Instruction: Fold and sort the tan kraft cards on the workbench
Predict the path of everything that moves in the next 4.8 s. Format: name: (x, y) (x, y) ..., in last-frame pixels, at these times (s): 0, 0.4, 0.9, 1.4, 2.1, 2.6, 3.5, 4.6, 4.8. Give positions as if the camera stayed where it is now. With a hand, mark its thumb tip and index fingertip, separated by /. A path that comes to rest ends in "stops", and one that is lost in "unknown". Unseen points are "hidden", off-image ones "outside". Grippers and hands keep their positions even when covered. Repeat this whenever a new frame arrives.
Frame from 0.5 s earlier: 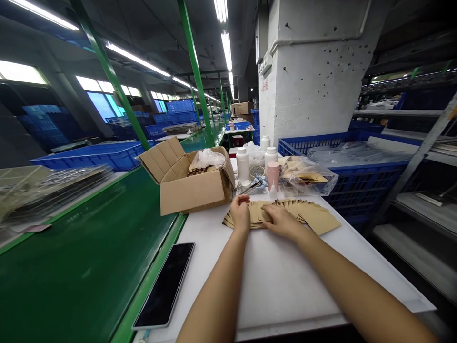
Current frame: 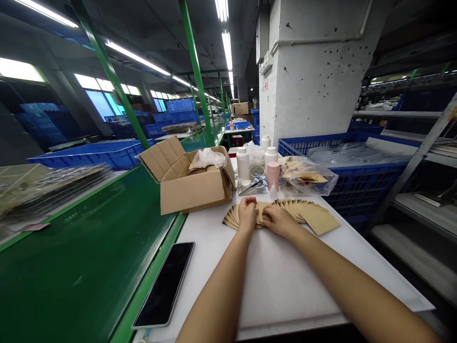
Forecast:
tan kraft card: (262, 212) (263, 210) (262, 208) (276, 212) stops
left hand: (254, 207)/(255, 199) (252, 202)/(251, 198) (257, 197)/(257, 200) (271, 211)/(278, 198) (270, 212)/(278, 201) (271, 209)/(278, 191) (271, 210)/(278, 192) (273, 205)/(276, 195) (274, 204)/(277, 197)
right hand: (264, 222)/(265, 221) (264, 221)/(264, 218) (268, 210)/(268, 213) (280, 197)/(276, 192) (280, 198)/(277, 197) (277, 197)/(277, 200) stops

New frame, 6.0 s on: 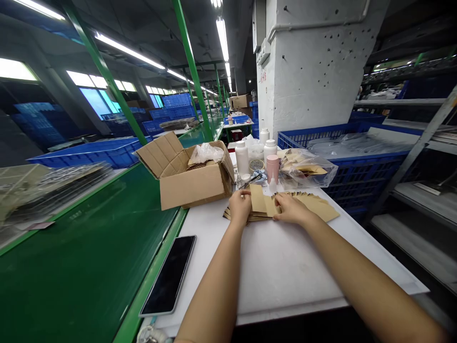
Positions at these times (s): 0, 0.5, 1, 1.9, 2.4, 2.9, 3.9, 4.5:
tan kraft card: (258, 199) (267, 203) (272, 205) hidden hidden hidden hidden hidden
tan kraft card: hidden hidden hidden (261, 206) (262, 203) (259, 191) (276, 200) (277, 200)
left hand: (246, 197)/(250, 195) (260, 205)/(262, 195) (270, 210)/(275, 204) (252, 197)/(254, 190) (251, 191)/(251, 191) (260, 193)/(256, 182) (275, 202)/(274, 182) (278, 202)/(276, 184)
right hand: (275, 216)/(278, 207) (282, 207)/(284, 208) (283, 205)/(285, 207) (264, 217)/(264, 208) (270, 200)/(271, 204) (267, 201)/(265, 204) (278, 188)/(278, 192) (278, 187)/(279, 194)

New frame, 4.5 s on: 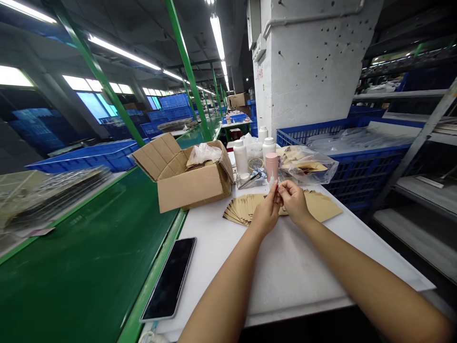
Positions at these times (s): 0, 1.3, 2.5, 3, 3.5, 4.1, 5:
tan kraft card: (276, 199) (276, 200) (250, 200) (265, 204) (270, 202) (270, 203) hidden
left hand: (278, 201)/(275, 182) (276, 197)/(278, 187) (244, 200)/(236, 185) (257, 204)/(261, 200) (264, 205)/(269, 196) (274, 209)/(273, 195) unknown
right hand: (278, 186)/(279, 192) (277, 189)/(278, 193) (272, 206)/(277, 201) (281, 203)/(281, 203) (281, 203)/(281, 203) (278, 208)/(280, 209) (259, 211)/(263, 213)

